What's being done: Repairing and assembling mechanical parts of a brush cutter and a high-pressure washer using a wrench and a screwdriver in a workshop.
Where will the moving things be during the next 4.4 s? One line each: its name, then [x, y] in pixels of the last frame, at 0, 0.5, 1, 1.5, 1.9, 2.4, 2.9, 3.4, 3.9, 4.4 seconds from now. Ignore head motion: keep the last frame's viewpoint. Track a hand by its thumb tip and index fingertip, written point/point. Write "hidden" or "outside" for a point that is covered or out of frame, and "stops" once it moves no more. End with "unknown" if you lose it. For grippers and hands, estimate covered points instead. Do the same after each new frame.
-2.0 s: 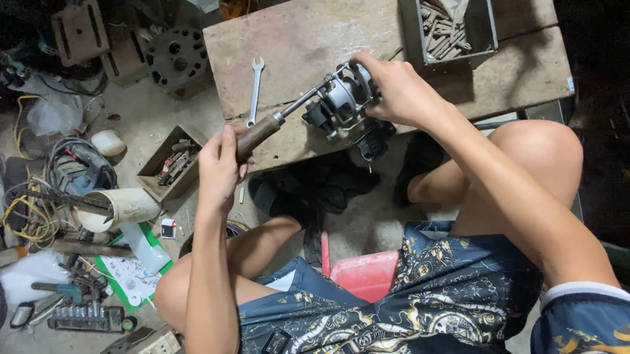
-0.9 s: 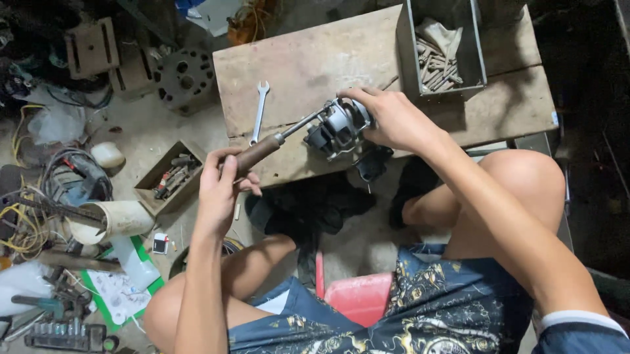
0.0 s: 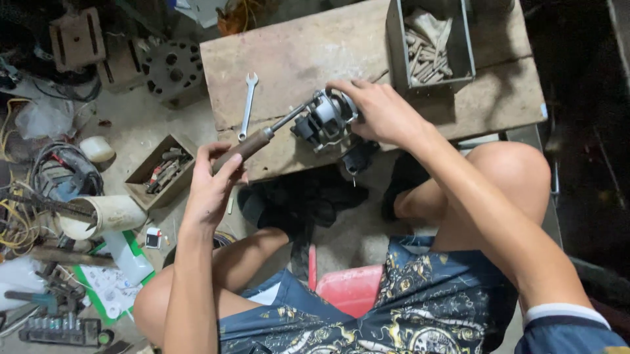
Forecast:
wooden-handled screwdriver: [268, 133] [265, 128] [265, 128] [265, 125] [263, 124] [263, 124] [263, 123] [266, 127] [270, 135] [279, 143]
left hand: [229, 156]/[228, 150] [226, 148]/[229, 151] [213, 138]/[232, 148] [226, 146]/[223, 142] [210, 145]/[222, 142] [211, 141]/[230, 150] [212, 139]/[219, 146] [208, 140]/[219, 146] [225, 152]/[235, 158] [260, 166]/[245, 163]
right hand: [358, 131]/[329, 83] [356, 123]/[328, 77] [360, 124]/[328, 78] [360, 118]/[338, 71] [359, 119]/[340, 73] [356, 122]/[329, 79] [358, 125]/[329, 77] [356, 130]/[323, 65] [363, 130]/[326, 61] [367, 124]/[334, 78]

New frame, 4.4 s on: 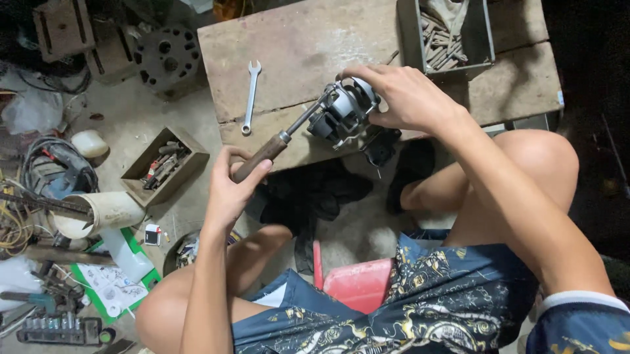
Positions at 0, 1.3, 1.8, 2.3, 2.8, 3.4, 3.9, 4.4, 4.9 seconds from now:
wooden-handled screwdriver: [283, 137] [267, 124] [278, 136] [280, 139] [279, 139] [285, 141] [279, 141] [281, 134] [282, 134]
left hand: [265, 161]/[249, 158] [245, 149]/[246, 153] [256, 161]/[247, 160] [256, 162]/[248, 162] [254, 161]/[248, 163] [261, 167]/[262, 168] [247, 154]/[254, 163] [260, 166]/[244, 153] [265, 166]/[251, 160]
right hand: [376, 116]/[342, 67] [375, 117]/[343, 56] [372, 132]/[341, 70] [362, 136]/[341, 70] [365, 133]/[342, 70] [366, 130]/[341, 72] [365, 131]/[335, 71] [363, 130]/[341, 66] [338, 115]/[357, 50]

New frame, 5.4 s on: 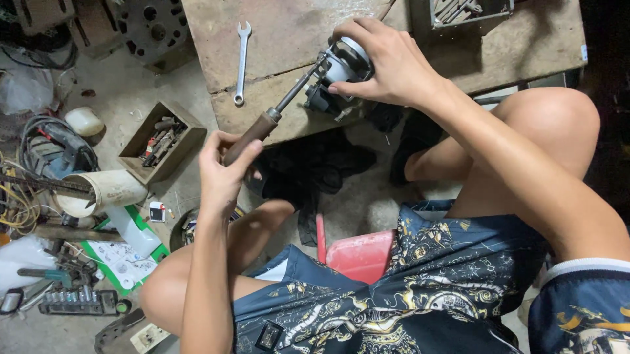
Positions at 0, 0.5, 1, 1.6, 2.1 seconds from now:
left hand: [257, 143]/[246, 142] [253, 142]/[249, 148] [249, 140]/[257, 144] [265, 152]/[255, 147] [247, 141]/[263, 148]

